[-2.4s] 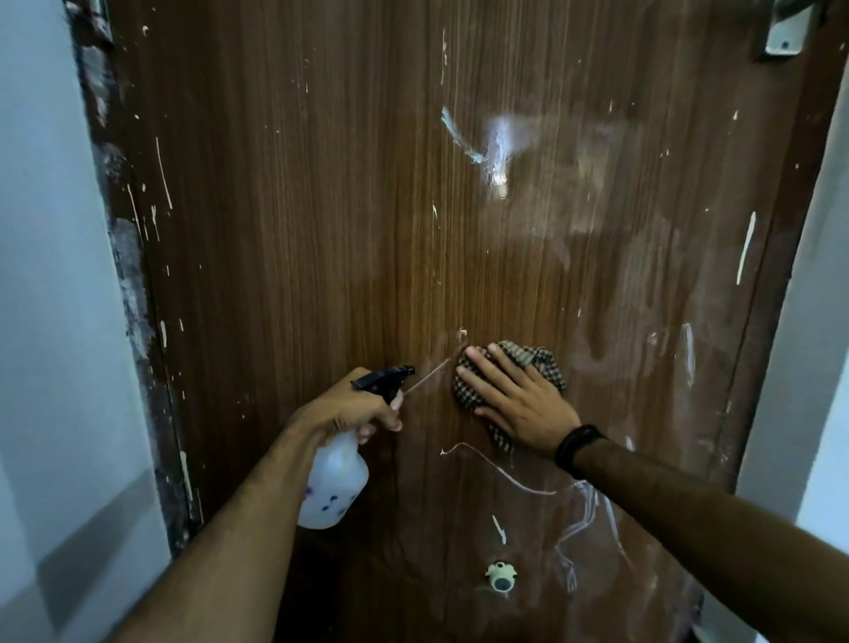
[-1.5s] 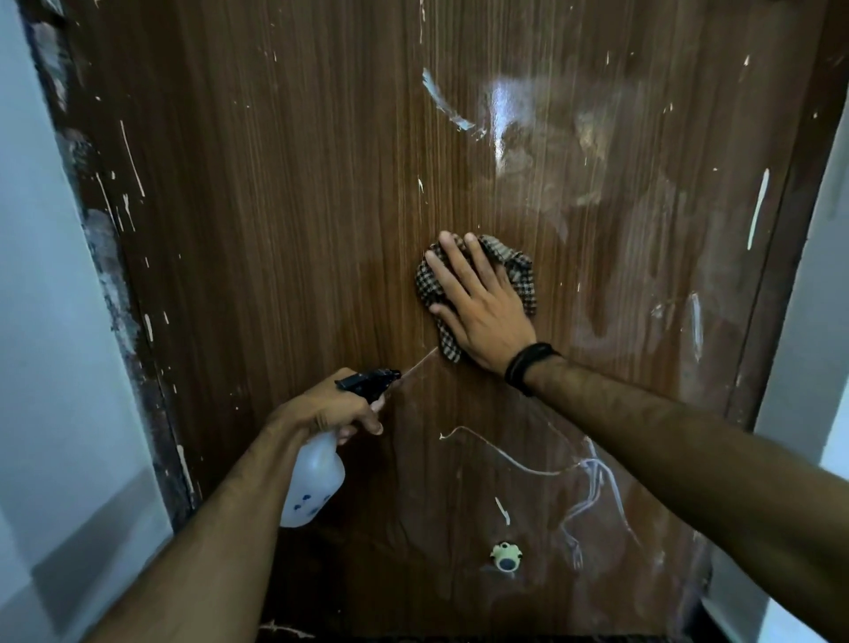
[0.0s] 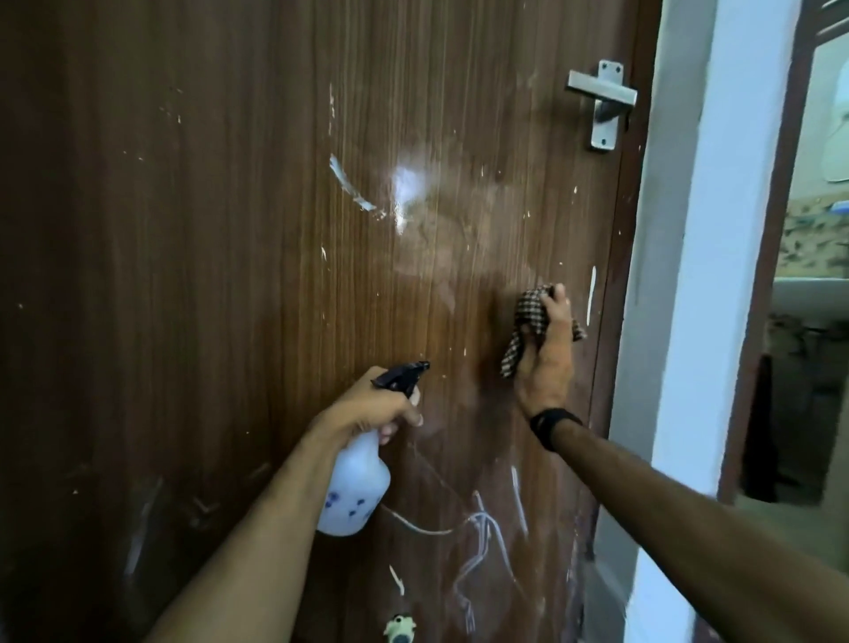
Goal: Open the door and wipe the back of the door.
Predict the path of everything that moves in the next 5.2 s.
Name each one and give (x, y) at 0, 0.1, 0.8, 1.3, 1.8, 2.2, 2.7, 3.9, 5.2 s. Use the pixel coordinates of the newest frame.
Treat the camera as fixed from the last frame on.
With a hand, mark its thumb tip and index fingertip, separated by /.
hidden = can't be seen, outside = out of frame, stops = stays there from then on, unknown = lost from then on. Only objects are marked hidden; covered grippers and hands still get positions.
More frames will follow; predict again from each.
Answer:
white spray bottle with black nozzle: (359, 465) (379, 463) (383, 450) (384, 425) (378, 411) (348, 388) (330, 400) (391, 464) (422, 459)
checkered cloth: (537, 325) (563, 315) (503, 357) (491, 303) (471, 270) (437, 286) (407, 281) (509, 412) (509, 387)
left hand: (417, 423)/(413, 411) (435, 419)/(431, 408) (441, 408)/(432, 394) (431, 374)/(425, 361) (417, 345)/(414, 336) (381, 318)/(378, 308) (371, 330)/(368, 319) (447, 425)/(449, 415) (478, 421)/(483, 406)
right hand: (531, 337)/(544, 295) (559, 322)/(571, 286) (483, 355)/(492, 318) (459, 303)/(477, 263) (434, 267)/(453, 223) (398, 290)/(407, 242) (386, 291)/(364, 249) (492, 401)/(515, 373) (484, 400)/(491, 356)

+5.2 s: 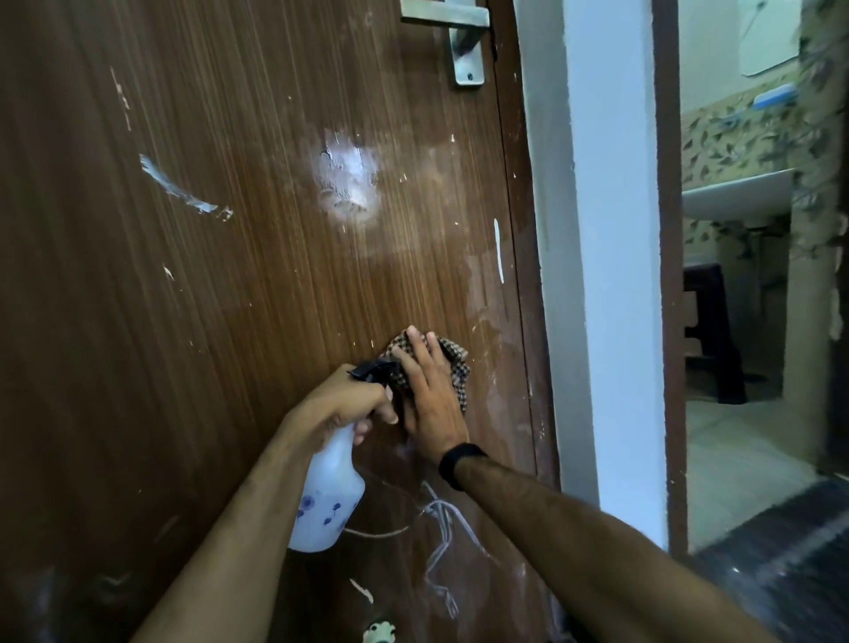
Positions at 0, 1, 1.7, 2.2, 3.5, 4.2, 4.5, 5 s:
white spray bottle with black nozzle: (330, 475) (414, 459) (394, 431) (423, 419) (417, 385) (420, 407) (420, 536) (461, 559)
checkered cloth: (428, 369) (514, 390) (500, 378) (508, 359) (478, 296) (509, 264) (524, 344) (546, 461)
left hand: (390, 417)/(390, 400) (463, 418)/(461, 406) (443, 382)/(440, 368) (466, 366)/(464, 356) (447, 319)/(446, 313) (459, 349)/(454, 341) (465, 471)/(463, 462) (501, 494)/(494, 493)
right hand: (407, 387)/(399, 340) (504, 388)/(522, 358) (474, 379)/(496, 345) (483, 359)/(505, 324) (447, 308)/(452, 264) (483, 266)/(497, 228) (510, 337)/(516, 307) (552, 456)/(562, 428)

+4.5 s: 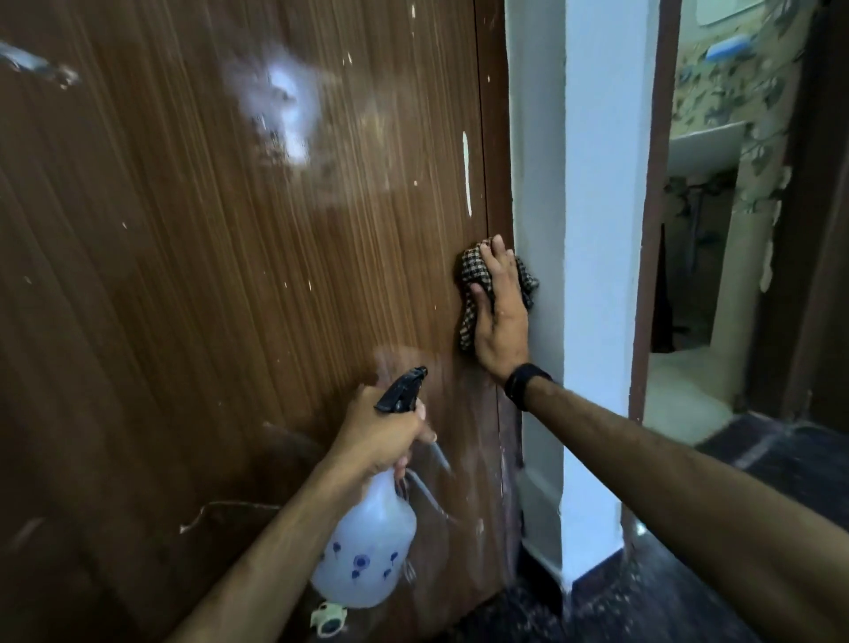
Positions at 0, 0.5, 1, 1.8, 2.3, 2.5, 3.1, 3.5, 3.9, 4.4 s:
white spray bottle with black nozzle: (375, 514) (422, 531) (432, 533) (425, 584) (408, 607) (397, 602) (364, 612) (360, 637) outside outside
checkered cloth: (492, 289) (512, 418) (490, 399) (492, 445) (485, 465) (463, 441) (432, 425) (446, 463) (427, 455) (400, 446)
left hand: (427, 435)/(426, 426) (465, 456)/(458, 456) (466, 460)/(461, 457) (454, 511)/(451, 504) (435, 533)/(431, 527) (429, 526)/(421, 523) (395, 528)/(388, 522) (393, 551)/(386, 543) (383, 568)/(376, 562) (372, 577)/(366, 569)
right hand: (478, 282)/(485, 246) (519, 412)/(529, 382) (479, 395)/(498, 365) (481, 440)/(495, 409) (478, 462)/(496, 432) (441, 440)/(458, 404) (404, 421)/(423, 382) (427, 465)/(437, 427) (402, 461)/(407, 422) (373, 452)/(380, 411)

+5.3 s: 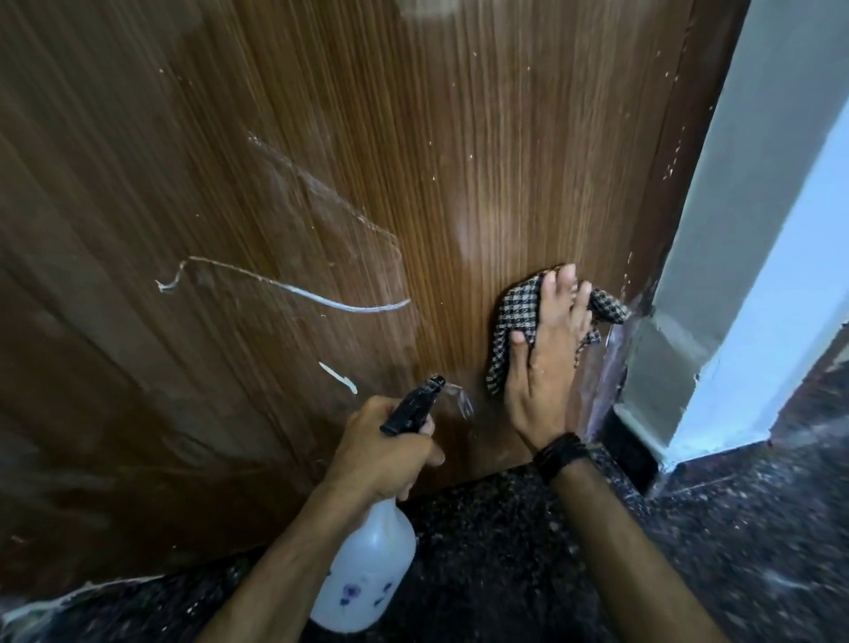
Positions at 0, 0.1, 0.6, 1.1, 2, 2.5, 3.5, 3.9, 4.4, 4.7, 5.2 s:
white spray bottle with black nozzle: (375, 530) (379, 530) (368, 544) (373, 557) (359, 553) (331, 530) (318, 489) (309, 476) (304, 470) (295, 446) (277, 414)
checkered cloth: (547, 322) (537, 338) (501, 375) (531, 345) (464, 391) (454, 369) (438, 324) (413, 234) (429, 217) (428, 242) (342, 89)
left hand: (436, 450)/(426, 440) (437, 452)/(429, 443) (419, 468)/(411, 454) (433, 479)/(425, 472) (410, 469)/(400, 461) (386, 444)/(376, 435) (375, 395)/(360, 386) (361, 384)/(346, 369) (354, 373)/(338, 358) (346, 341)/(323, 329) (323, 297)/(297, 285)
right hand: (521, 316)/(557, 271) (511, 336)/(545, 288) (474, 389)/(484, 339) (507, 346)/(528, 298) (432, 411)/(437, 363) (428, 386)/(434, 334) (417, 346)/(410, 281) (377, 253)/(367, 175) (391, 228)/(397, 146) (393, 250)/(392, 173) (284, 95)/outside

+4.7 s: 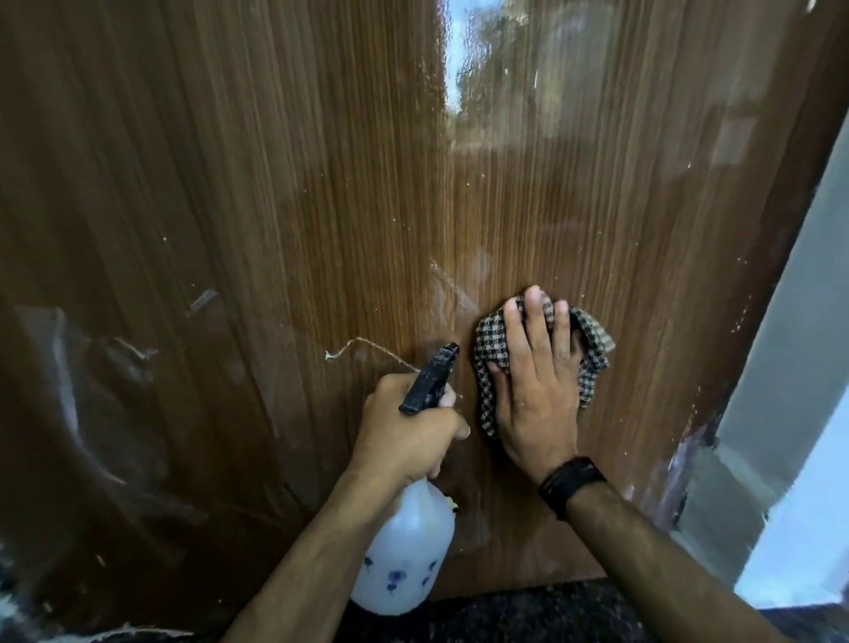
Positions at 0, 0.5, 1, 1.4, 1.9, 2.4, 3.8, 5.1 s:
white spray bottle with black nozzle: (413, 510) (410, 479) (381, 515) (371, 548) (379, 577) (366, 561) (339, 621) outside
checkered cloth: (537, 353) (508, 244) (509, 279) (496, 363) (518, 400) (443, 330) (498, 422) (488, 454)
left hand: (461, 424)/(452, 412) (456, 385)/(445, 374) (423, 418)/(415, 404) (414, 457)/(406, 442) (423, 480)/(416, 473) (407, 462)/(396, 451) (391, 520)/(379, 513) (388, 592)/(380, 579)
right hand: (502, 353)/(519, 298) (464, 241)/(474, 175) (467, 274)/(482, 210) (463, 382)/(450, 330) (491, 407)/(500, 356) (407, 342)/(404, 288) (472, 429)/(466, 385) (468, 473)/(436, 442)

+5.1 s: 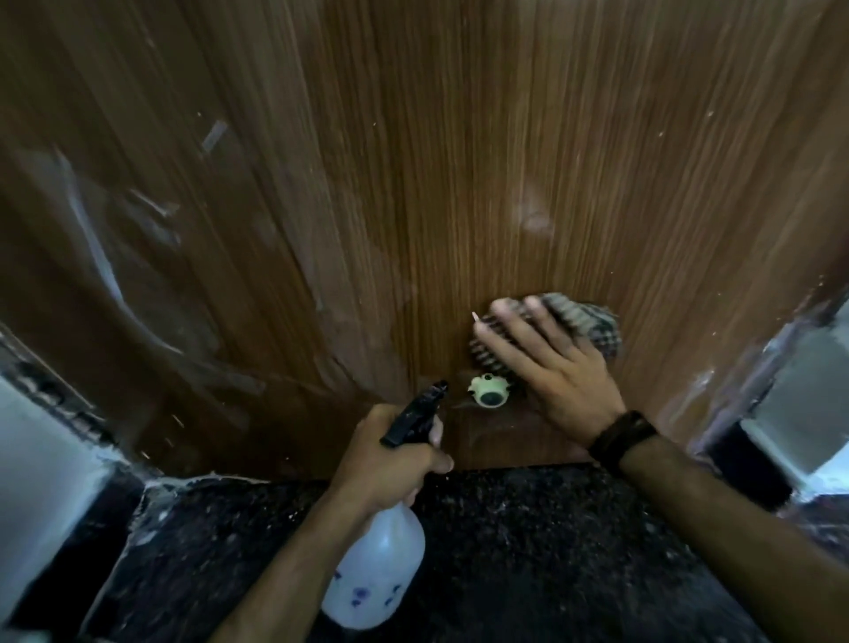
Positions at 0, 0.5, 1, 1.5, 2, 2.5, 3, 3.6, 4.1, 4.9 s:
white spray bottle with black nozzle: (386, 532) (410, 564) (410, 552) (396, 550) (390, 544) (357, 540) (329, 560) (322, 544) (310, 536) (309, 530)
checkered cloth: (549, 333) (581, 379) (554, 408) (450, 421) (475, 424) (508, 378) (462, 369) (428, 358) (405, 390) (403, 403)
left hand: (442, 459)/(434, 446) (480, 498)/(474, 486) (472, 495)/(469, 482) (456, 488)/(450, 470) (452, 480)/(446, 464) (415, 468)/(410, 451) (388, 482)/(374, 468) (367, 457)/(352, 455) (354, 452)/(340, 445) (349, 447)/(331, 442)
right hand: (524, 353)/(492, 318) (563, 394)/(592, 369) (538, 412)/(563, 399) (453, 444)/(458, 440) (469, 429)/(484, 438) (488, 391)/(494, 386) (453, 375)/(463, 363) (419, 362)/(405, 340) (395, 391)/(379, 372) (369, 426)/(350, 398)

